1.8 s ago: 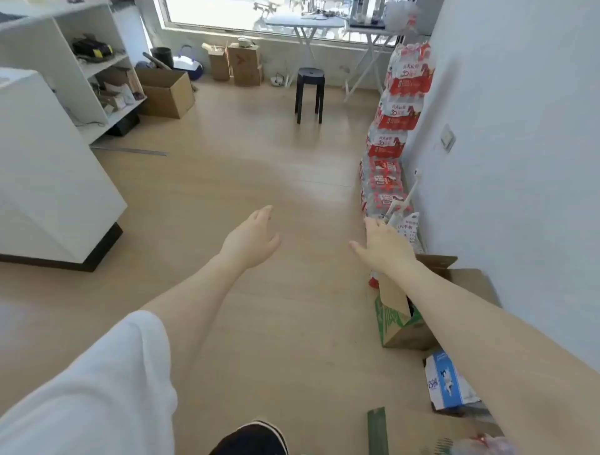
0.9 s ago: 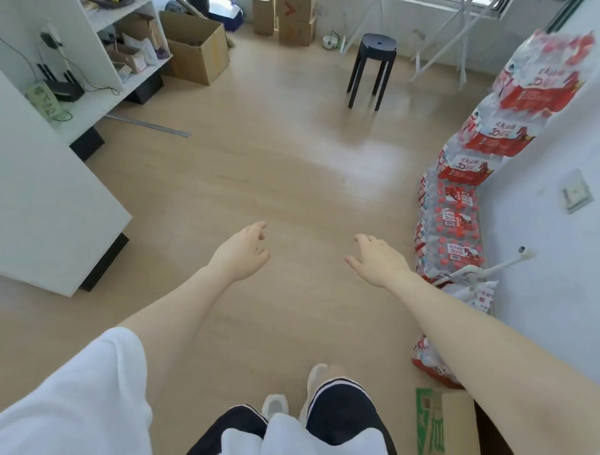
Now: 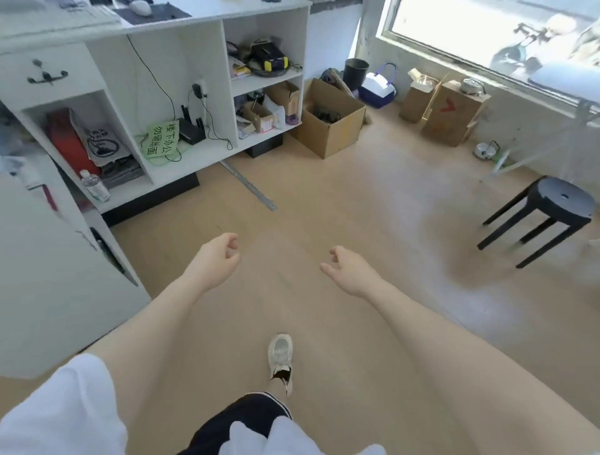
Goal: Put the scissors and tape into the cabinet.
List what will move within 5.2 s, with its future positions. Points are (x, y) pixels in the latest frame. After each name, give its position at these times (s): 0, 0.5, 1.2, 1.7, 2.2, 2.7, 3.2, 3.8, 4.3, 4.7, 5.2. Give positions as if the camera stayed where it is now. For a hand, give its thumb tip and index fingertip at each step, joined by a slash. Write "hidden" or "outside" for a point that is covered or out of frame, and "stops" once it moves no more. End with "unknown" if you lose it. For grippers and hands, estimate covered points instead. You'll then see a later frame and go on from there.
dark blue-handled scissors: hidden outside outside outside outside outside outside (289, 20) (272, 39) (273, 48) (271, 48)
roll of clear yellowish tape: hidden outside outside outside outside outside outside outside (298, 34) (297, 50) (269, 64)
left hand: (237, 251)/(236, 235) (294, 118)/(295, 113) (256, 43)/(254, 39) outside outside outside (242, 2)/(237, 1) (279, 30)/(278, 22) (268, 46)/(262, 47) (271, 54)/(266, 54) (247, 73)/(246, 73)
right hand: (321, 263)/(330, 250) (352, 134)/(360, 137) (289, 46)/(288, 48) outside (274, 3)/(268, 4) outside outside (305, 4)/outside (304, 47)/(301, 42) (302, 63)/(299, 57) (280, 77)/(273, 72)

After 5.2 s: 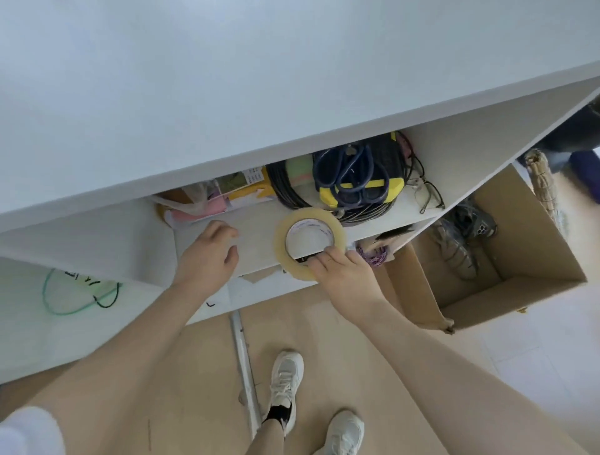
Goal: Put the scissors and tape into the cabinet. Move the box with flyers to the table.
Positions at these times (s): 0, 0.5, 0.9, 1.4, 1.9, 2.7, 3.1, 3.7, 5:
roll of clear yellowish tape: (309, 243) (256, 224) (250, 230) stops
left hand: (231, 249)/(233, 237) (202, 269)/(207, 254) outside unknown
right hand: (337, 281)/(318, 264) (273, 269)/(263, 242) (70, 433)/(90, 381) outside outside outside outside outside outside

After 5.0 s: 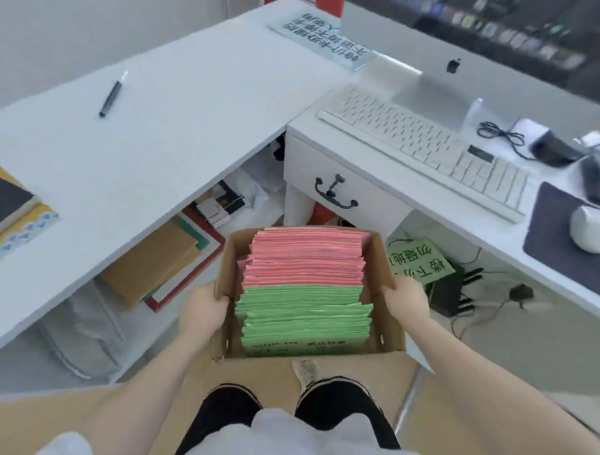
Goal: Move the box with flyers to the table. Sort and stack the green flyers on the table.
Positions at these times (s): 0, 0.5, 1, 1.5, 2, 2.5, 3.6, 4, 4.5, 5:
cardboard box of pink and green flyers: (306, 294) (445, 407) outside outside outside outside outside stops
left hand: (220, 297)/(224, 304) (368, 324)/(362, 334) outside outside outside outside outside outside outside outside
right hand: (385, 287)/(387, 293) outside outside outside outside outside outside outside outside outside

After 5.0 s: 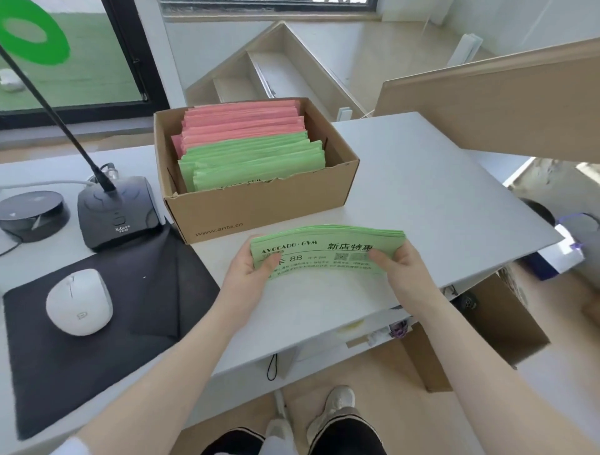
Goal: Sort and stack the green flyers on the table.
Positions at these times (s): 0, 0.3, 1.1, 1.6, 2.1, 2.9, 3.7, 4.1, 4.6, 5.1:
stack of green 88 flyers: (327, 250) (376, 230) (439, 146) (407, 136) (403, 128) (410, 123) stops
stack of green 88 flyers: hidden hidden hidden hidden hidden hidden (256, 178) (260, 178) (325, 136) (379, 222)
left hand: (277, 255)/(281, 239) (331, 231)/(338, 217) (422, 134)/(416, 137) (376, 128)/(371, 123) (380, 143)/(380, 126) (365, 112)/(380, 104) (242, 176)/(243, 152) (242, 177)/(241, 167) (301, 132)/(291, 121) (344, 217)/(339, 210)
right hand: (369, 250)/(364, 234) (417, 225)/(417, 209) (450, 125)/(444, 121) (433, 135)/(432, 126) (424, 135)/(425, 135) (380, 130)/(372, 134) (279, 172)/(271, 168) (279, 171)/(279, 171) (357, 103)/(350, 105) (418, 204)/(422, 201)

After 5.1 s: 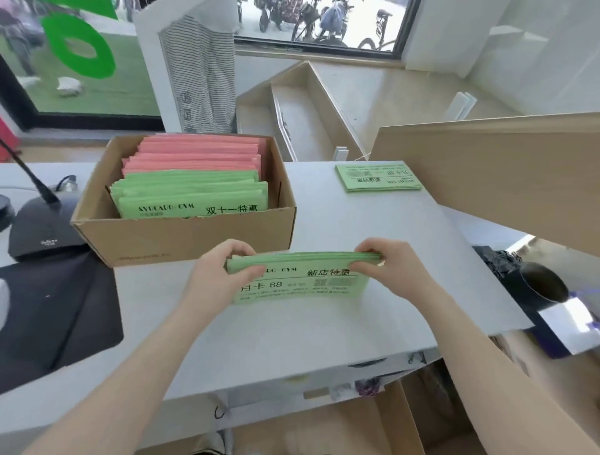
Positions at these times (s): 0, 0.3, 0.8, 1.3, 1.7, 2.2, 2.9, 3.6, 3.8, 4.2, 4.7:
stack of green 88 flyers: (300, 277) (311, 264) (362, 258) (391, 212) (389, 184) (380, 170) stops
stack of green 365 flyers: (192, 205) (192, 205) (192, 205) (192, 205) (192, 205) (192, 205) (192, 205) (192, 205) (192, 205) (192, 205) (184, 216)
left hand: (262, 266)/(256, 258) (265, 269)/(267, 253) (316, 243)/(322, 232) (366, 196)/(358, 192) (359, 181)/(354, 177) (349, 157)/(351, 155) (356, 189)/(338, 166) (355, 160)/(358, 141) (288, 159)/(288, 161) (158, 206)/(166, 187) (154, 196)/(170, 184)
right hand: (351, 263)/(355, 260) (356, 260)/(348, 247) (392, 245)/(410, 206) (407, 180)/(405, 170) (420, 178)/(426, 167) (410, 174)/(414, 167) (399, 192)/(407, 168) (370, 179)/(363, 177) (322, 168)/(310, 170) (200, 202)/(192, 198) (200, 213)/(201, 203)

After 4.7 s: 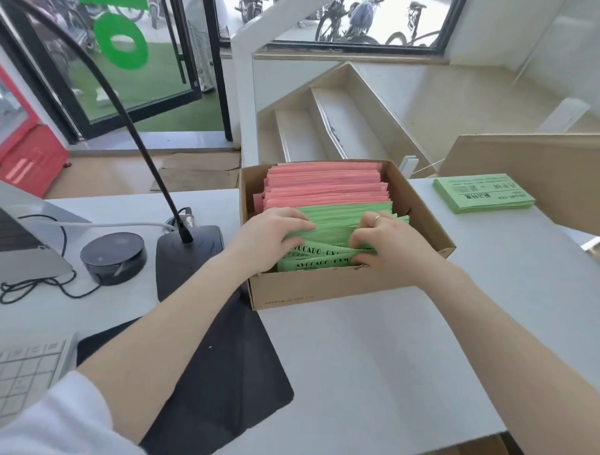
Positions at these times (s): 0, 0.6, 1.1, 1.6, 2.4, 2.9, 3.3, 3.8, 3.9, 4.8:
stack of green 365 flyers: (326, 255) (346, 247) (464, 330) (464, 334) (557, 311) (545, 264) (519, 243) (515, 238) (515, 236) (520, 234)
left hand: (302, 237)/(314, 223) (336, 242)/(323, 220) (441, 326)/(443, 312) (415, 344)/(420, 321) (526, 279)/(520, 263) (513, 284)/(514, 271) (492, 228)/(483, 218) (491, 239)/(469, 224) (493, 239)/(472, 220) (334, 219)/(345, 209)
right hand: (350, 254)/(347, 242) (363, 237)/(353, 226) (493, 311)/(475, 300) (514, 333)/(505, 316) (557, 275)/(552, 238) (583, 221)/(589, 216) (560, 235)/(562, 234) (551, 235)/(550, 235) (552, 235)/(551, 235) (395, 231)/(380, 227)

